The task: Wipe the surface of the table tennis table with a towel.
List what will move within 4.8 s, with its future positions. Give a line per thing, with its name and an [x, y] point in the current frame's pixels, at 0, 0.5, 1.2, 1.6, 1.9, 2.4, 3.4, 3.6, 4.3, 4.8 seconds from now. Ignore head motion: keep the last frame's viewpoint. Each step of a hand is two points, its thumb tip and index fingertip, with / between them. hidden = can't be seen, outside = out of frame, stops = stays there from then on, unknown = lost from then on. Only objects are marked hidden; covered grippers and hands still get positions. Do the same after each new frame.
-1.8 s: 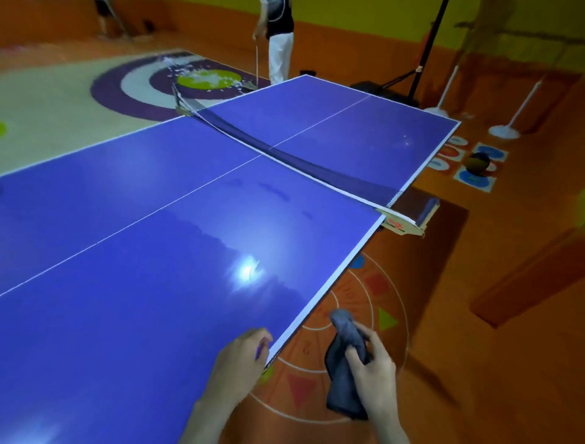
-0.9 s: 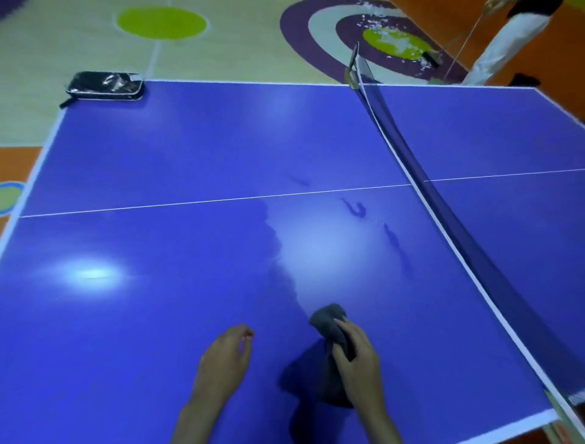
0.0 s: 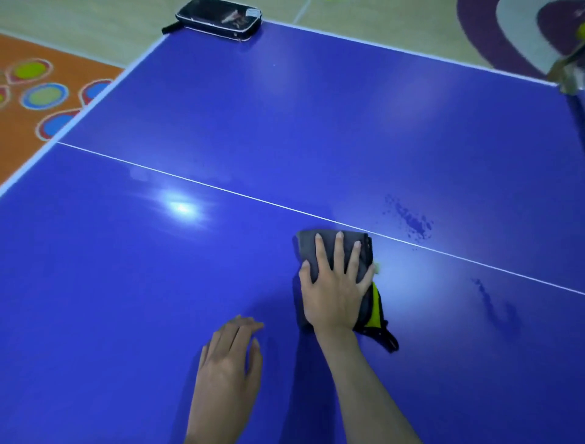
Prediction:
gray and yellow towel: [337, 280] [337, 293] [339, 431] [377, 308] [386, 274] [378, 400] [434, 290] [435, 281] outside [482, 401]
left hand: [252, 346]/[260, 329] [255, 350]/[264, 335] [283, 335]/[300, 311] [293, 313]/[313, 301] [293, 311]/[312, 303] [304, 314]/[317, 295] [347, 327]/[351, 319] [350, 322]/[352, 321] [387, 357]/[384, 329] [410, 366]/[414, 353]
right hand: [309, 265]/[323, 240] [313, 276]/[326, 250] [309, 401]/[329, 359] [354, 288]/[369, 261] [365, 256]/[379, 232] [358, 373]/[376, 338] [413, 272]/[426, 247] [417, 263]/[428, 239] outside [460, 374]/[475, 342]

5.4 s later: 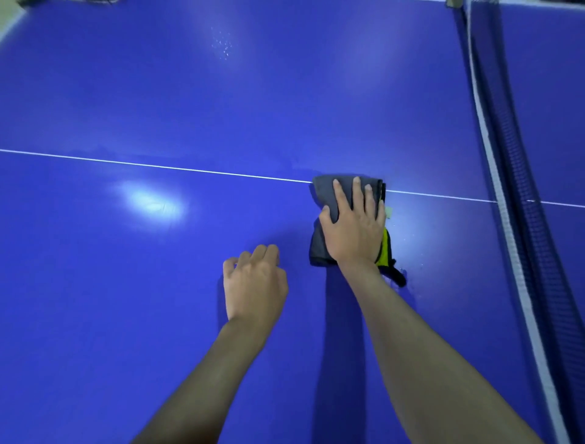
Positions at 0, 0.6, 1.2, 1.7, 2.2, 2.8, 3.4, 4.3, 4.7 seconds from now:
gray and yellow towel: [350, 221] [363, 424] [389, 318] [397, 220] [417, 351] [436, 383] [448, 226] outside [511, 351]
left hand: [265, 273]/[268, 272] [298, 321]/[298, 306] [318, 315]/[324, 308] [328, 300]/[329, 295] [336, 341]/[342, 329] [356, 339]/[364, 326] [384, 307]/[396, 299] [437, 391]/[444, 382] [427, 357]/[435, 350]
right hand: [330, 208]/[342, 184] [342, 399]/[363, 360] [369, 300]/[383, 268] [376, 206]/[389, 181] [394, 332]/[410, 297] [410, 358]/[430, 322] [426, 210]/[438, 185] [460, 428]/[482, 385] [476, 328]/[500, 293]

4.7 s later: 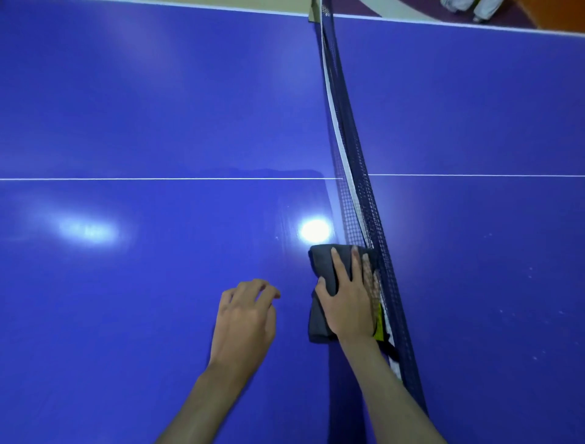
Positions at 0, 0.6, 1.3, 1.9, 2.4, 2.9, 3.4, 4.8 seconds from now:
gray and yellow towel: [346, 293] [337, 198] [345, 319] outside outside [341, 412] outside outside
left hand: [262, 306]/[272, 300] [273, 272]/[283, 257] [274, 375]/[284, 356] outside outside outside outside outside
right hand: [321, 280]/[336, 249] [318, 187]/[326, 166] [324, 308]/[334, 276] outside/[362, 438] outside [318, 401]/[330, 359] outside outside

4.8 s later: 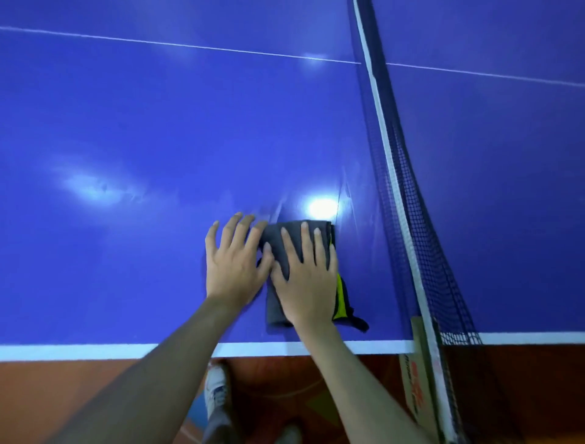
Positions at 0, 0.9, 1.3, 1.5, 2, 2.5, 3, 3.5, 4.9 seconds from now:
gray and yellow towel: [303, 273] [283, 173] [264, 217] [241, 277] [226, 276] [225, 169] [181, 275] [149, 290] [79, 301]
left hand: [262, 241]/[255, 224] [197, 234]/[193, 216] [198, 233]/[193, 217] [195, 229]/[192, 217] [136, 241]/[132, 225] [140, 244]/[137, 226] [120, 235]/[134, 218] [48, 239]/[59, 221] outside/[8, 211]
right hand: [279, 261]/[290, 231] [265, 159]/[276, 137] [245, 203]/[254, 179] [218, 265]/[229, 234] [204, 265]/[216, 231] [203, 157]/[214, 137] [158, 265]/[169, 232] [128, 274]/[142, 241] [65, 291]/[79, 253]

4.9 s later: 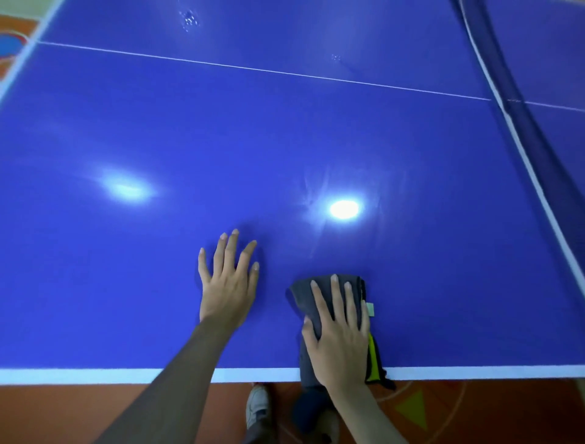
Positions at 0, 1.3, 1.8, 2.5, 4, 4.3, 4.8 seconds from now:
gray and yellow towel: [334, 330] [307, 321] [367, 338] [546, 341] [344, 282] [304, 261] [377, 241]
left hand: [250, 265]/[245, 244] [247, 265]/[239, 250] [298, 288]/[304, 275] [443, 310]/[441, 295] [281, 266]/[281, 245] [251, 263]/[250, 242] [316, 244]/[319, 225]
right hand: [311, 319]/[321, 285] [286, 310]/[295, 276] [347, 328]/[353, 295] [520, 329]/[529, 300] [320, 270]/[332, 241] [285, 249]/[294, 223] [360, 231]/[364, 206]

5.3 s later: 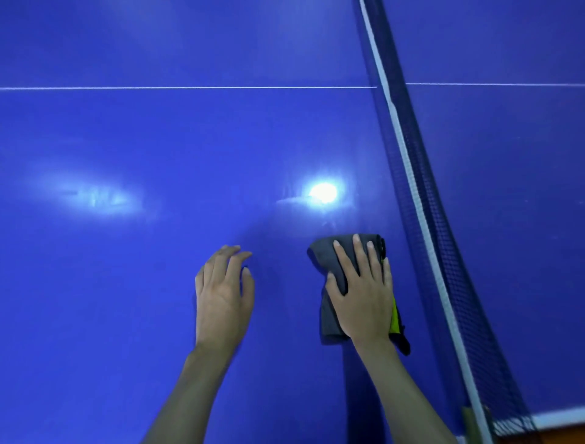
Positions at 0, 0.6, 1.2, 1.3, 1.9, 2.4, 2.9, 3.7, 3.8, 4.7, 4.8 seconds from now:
gray and yellow towel: [355, 288] [404, 235] [241, 239] [197, 247] [116, 220] [252, 195] [382, 190] [293, 167] [260, 170] [126, 136] [144, 133]
left hand: [243, 274]/[245, 259] [262, 256]/[262, 242] [124, 272]/[127, 255] [87, 276]/[90, 258] [16, 268]/[21, 250] [148, 233]/[154, 217] [242, 206]/[249, 197] [167, 211]/[174, 201] [142, 214]/[150, 205] [52, 208]/[65, 199] [68, 207]/[80, 199]
right hand: [335, 274]/[344, 243] [379, 219]/[388, 191] [219, 226]/[231, 199] [174, 233]/[187, 205] [91, 208]/[98, 181] [236, 184]/[241, 158] [364, 179]/[370, 153] [272, 155]/[282, 133] [239, 158]/[249, 135] [99, 124]/[106, 104] [117, 123]/[124, 104]

